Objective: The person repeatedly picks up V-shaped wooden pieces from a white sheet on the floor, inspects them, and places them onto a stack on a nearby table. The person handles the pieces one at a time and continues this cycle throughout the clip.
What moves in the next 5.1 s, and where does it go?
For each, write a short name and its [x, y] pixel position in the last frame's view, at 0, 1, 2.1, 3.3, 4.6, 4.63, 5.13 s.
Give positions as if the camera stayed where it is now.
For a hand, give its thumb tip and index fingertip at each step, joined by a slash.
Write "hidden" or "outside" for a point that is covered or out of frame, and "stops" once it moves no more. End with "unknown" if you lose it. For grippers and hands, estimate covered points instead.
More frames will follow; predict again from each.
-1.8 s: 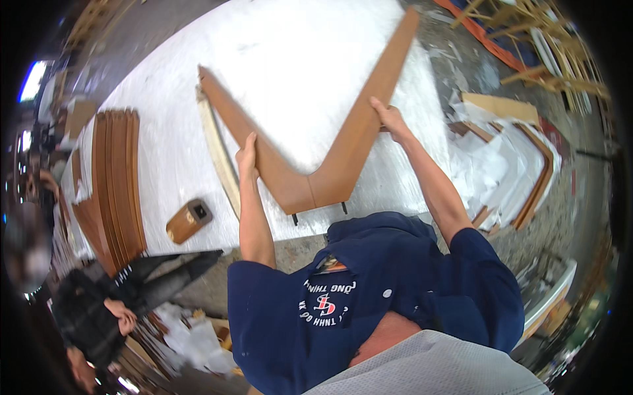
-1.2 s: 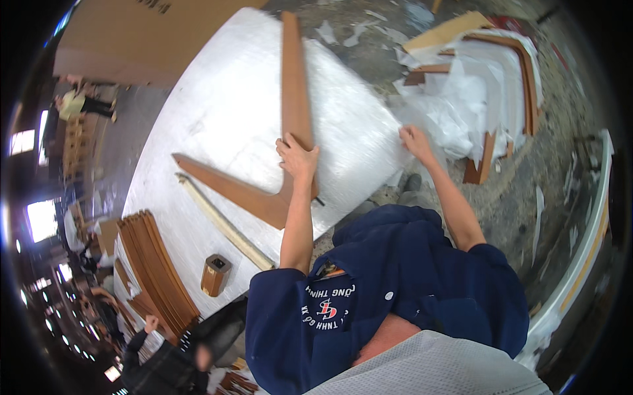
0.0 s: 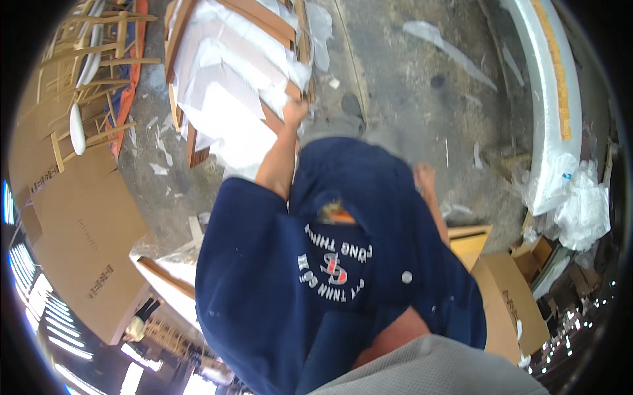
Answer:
pair of V-shaped brown wooden pieces: [259, 18] [244, 7] outside outside [403, 283] [407, 291] [394, 352]
left hand: [305, 104]/[302, 106] [298, 33]/[276, 44] [308, 38]/[290, 52] outside [377, 287]/[361, 263] [378, 295]/[361, 273] [392, 352]/[378, 343]
right hand: [416, 161]/[415, 163] outside [262, 25]/[278, 29] outside [384, 293]/[401, 286] [395, 296]/[408, 288] [402, 318]/[412, 309]

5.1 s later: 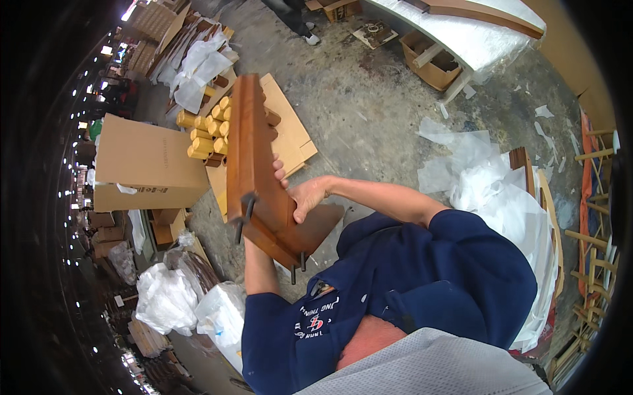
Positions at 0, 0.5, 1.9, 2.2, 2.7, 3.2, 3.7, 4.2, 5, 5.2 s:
pair of V-shaped brown wooden pieces: [263, 193] [243, 86] outside outside outside outside outside outside outside outside
left hand: [251, 163]/[276, 152] [195, 60]/[241, 34] outside outside outside outside outside outside/[404, 11] outside/[425, 1] outside/[424, 7]
right hand: [294, 223]/[277, 207] [293, 81]/[275, 102] outside/[500, 1] outside/[500, 10] [481, 7]/[494, 22] outside outside outside/[425, 7] outside/[423, 5] outside/[421, 2]

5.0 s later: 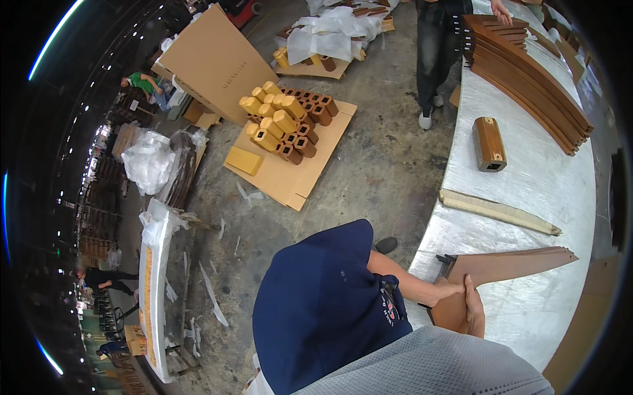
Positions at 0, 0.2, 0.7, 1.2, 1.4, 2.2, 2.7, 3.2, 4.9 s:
pair of V-shaped brown wooden pieces: [463, 278] [461, 274] [462, 274] [465, 276] [463, 278] [555, 307] stops
left hand: [465, 289]/[457, 289] [460, 294]/[449, 287] [459, 296]/[447, 288] [457, 297]/[449, 287] [425, 288]/[422, 279] [335, 191]/[337, 181] [329, 170]/[328, 163] [319, 168]/[315, 165] [235, 245]/[236, 249]
right hand: [469, 276]/[460, 280] [467, 277]/[465, 276] [470, 275]/[468, 276] [475, 274]/[469, 277] [474, 270]/[475, 274] [422, 195]/[443, 191] [378, 133]/[386, 119] [353, 126]/[356, 113] [252, 190]/[256, 191]

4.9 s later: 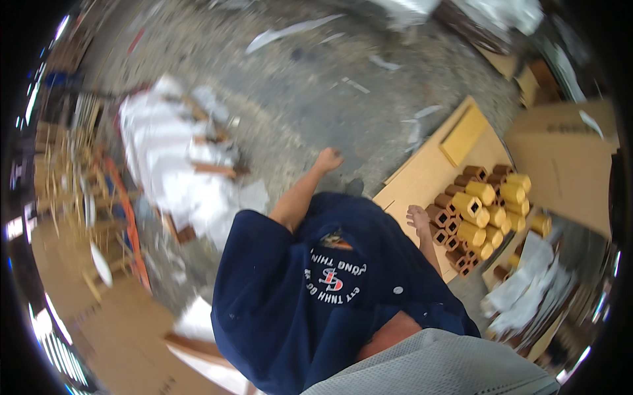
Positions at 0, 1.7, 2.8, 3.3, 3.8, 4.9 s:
white foam wrapping sheet: [163, 148] [163, 148] [149, 131] [154, 136] [208, 202] [187, 191]
left hand: [341, 159]/[338, 152] [78, 198]/[76, 211] [173, 126]/[173, 129] [175, 154]/[179, 157] [224, 186]/[224, 185] [181, 144]/[184, 158]
right hand: [409, 207]/[408, 207] [218, 58]/[220, 57] [159, 112]/[159, 112] [162, 127]/[163, 132] [193, 157]/[190, 168] [167, 154]/[172, 156]

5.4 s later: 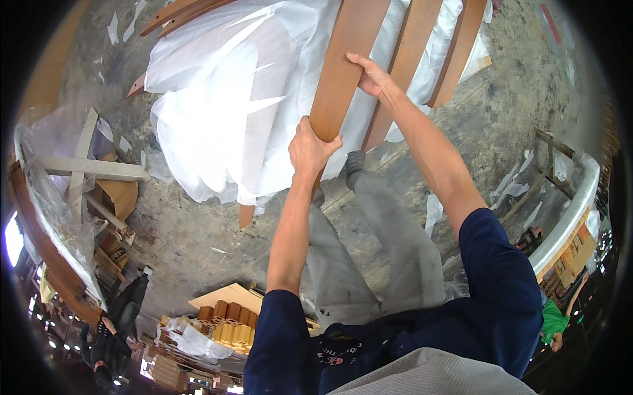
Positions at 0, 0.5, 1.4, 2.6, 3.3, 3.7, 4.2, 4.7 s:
pair of V-shaped brown wooden pieces: [351, 39] [329, 97] [348, 21] [201, 341] [194, 379] [194, 387] outside outside
left hand: [337, 140]/[310, 125] [322, 181]/[296, 163] [350, 83]/[340, 82] [247, 372]/[255, 354] [180, 381]/[172, 369] outside/[178, 385] outside outside
right hand: [346, 53]/[336, 57] [321, 133]/[328, 140] [312, 182]/[319, 171] [184, 382]/[192, 381] outside/[205, 390] [199, 356]/[211, 342] [166, 370]/[181, 372] [118, 374]/[122, 364]

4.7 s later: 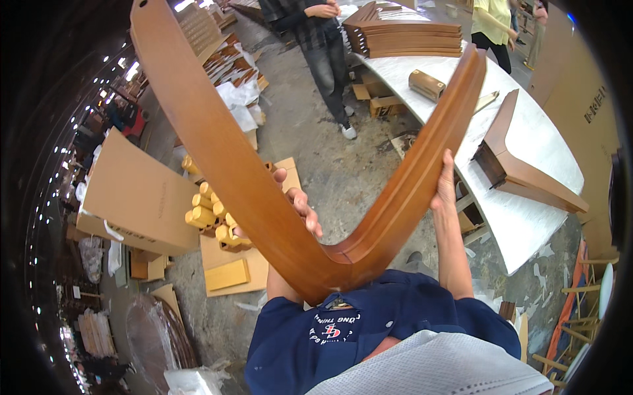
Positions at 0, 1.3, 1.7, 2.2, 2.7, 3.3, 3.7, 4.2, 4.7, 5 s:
pair of V-shaped brown wooden pieces: [321, 269] [516, 116] [509, 124] [506, 103] [503, 115] [496, 104] [468, 76] stops
left hand: [234, 234]/[280, 167] [512, 112]/[504, 115] [498, 114]/[488, 117] [495, 117]/[502, 132] [485, 133]/[490, 145] [475, 139]/[472, 147] [397, 163]/[392, 165] [358, 182]/[353, 186] [364, 173]/[359, 175] [364, 175]/[360, 178]
right hand: [449, 150]/[424, 149] [559, 195]/[552, 206] [555, 149]/[553, 156] [508, 116]/[498, 121] [501, 132]/[491, 137] [516, 123]/[513, 130] [505, 116]/[521, 116] [507, 117]/[521, 116] [510, 122]/[524, 119] [511, 121]/[526, 118]

